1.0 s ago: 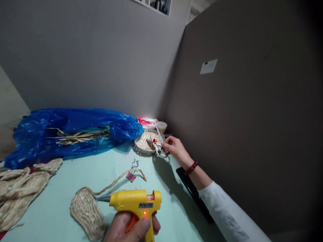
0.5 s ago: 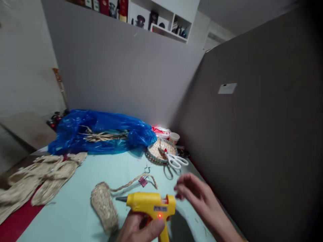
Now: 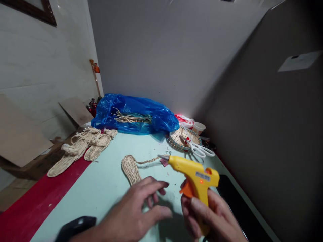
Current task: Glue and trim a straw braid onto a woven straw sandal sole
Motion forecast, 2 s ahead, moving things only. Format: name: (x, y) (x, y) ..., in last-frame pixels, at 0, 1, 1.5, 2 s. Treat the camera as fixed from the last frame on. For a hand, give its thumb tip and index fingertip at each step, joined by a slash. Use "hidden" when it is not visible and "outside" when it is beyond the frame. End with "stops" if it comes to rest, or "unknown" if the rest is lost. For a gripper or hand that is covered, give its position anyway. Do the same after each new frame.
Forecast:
yellow hot glue gun: (196, 175) (171, 169) (177, 175) hidden
woven straw sole with braid tail: (131, 171) (139, 187) (148, 195) (142, 197)
left hand: (172, 206)/(170, 190) (133, 165)/(133, 166) (139, 168)/(142, 166) (146, 174)/(148, 172)
right hand: (190, 195)/(186, 206) (167, 179)/(162, 180) (170, 184)/(164, 181) unknown

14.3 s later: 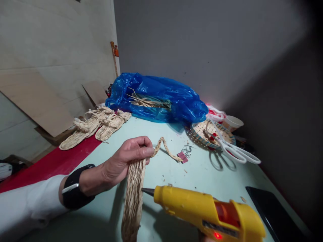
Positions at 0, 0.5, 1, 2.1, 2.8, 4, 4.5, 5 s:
woven straw sole with braid tail: (134, 198) (134, 195) (142, 175) (166, 205) (163, 197) (161, 189) (161, 193) (164, 191)
left hand: (157, 151)/(150, 152) (155, 148)/(149, 150) (149, 139)/(144, 143) (164, 162)/(160, 168) (161, 161)/(158, 164) (165, 162)/(161, 168) (165, 168)/(160, 172) (171, 172)/(169, 174)

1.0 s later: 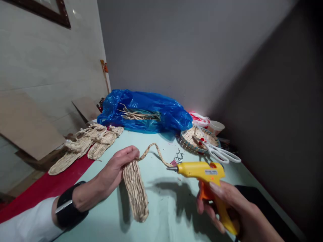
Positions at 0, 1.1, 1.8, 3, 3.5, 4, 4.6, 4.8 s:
woven straw sole with braid tail: (135, 190) (159, 215) (156, 208) (155, 201) (154, 204) (157, 202) stops
left hand: (140, 152)/(136, 157) (155, 174)/(152, 180) (152, 173)/(150, 176) (157, 173)/(154, 180) (156, 179)/(152, 183) (162, 182)/(161, 184) (156, 179)/(156, 181) (158, 173)/(157, 175)

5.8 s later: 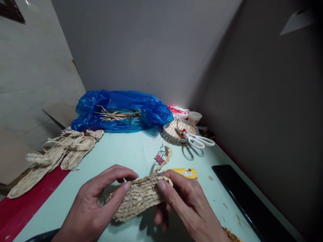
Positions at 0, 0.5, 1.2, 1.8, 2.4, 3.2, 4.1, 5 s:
woven straw sole with braid tail: (139, 197) (138, 206) (135, 214) (135, 221) (135, 207) (130, 212) (126, 219) (159, 152)
left hand: (132, 181)/(136, 183) (129, 189)/(138, 192) (132, 197)/(136, 205) (134, 199)/(140, 210) (130, 185)/(141, 190) (131, 169)/(136, 178) (140, 186)/(142, 196) (147, 169)/(139, 183)
right hand: (159, 182)/(158, 204) (154, 184)/(159, 211) (152, 202)/(145, 212) (149, 202)/(145, 217) (151, 186)/(157, 213) (150, 184)/(152, 212) (147, 189)/(149, 212) (182, 162)/(172, 160)

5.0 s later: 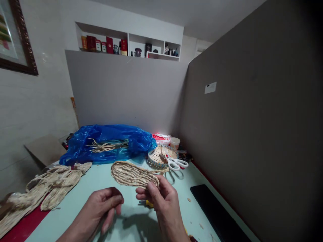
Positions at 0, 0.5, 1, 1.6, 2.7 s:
woven straw sole with braid tail: (135, 175) (141, 169) (132, 172) (141, 187) (142, 199)
left hand: (128, 194)/(121, 209) (141, 179)/(144, 176) (137, 167)/(140, 167) (146, 181)/(146, 182) (154, 197)/(151, 201)
right hand: (149, 179)/(147, 181) (149, 178)/(146, 176) (149, 184)/(147, 185) (143, 191)/(142, 201) (149, 180)/(151, 186)

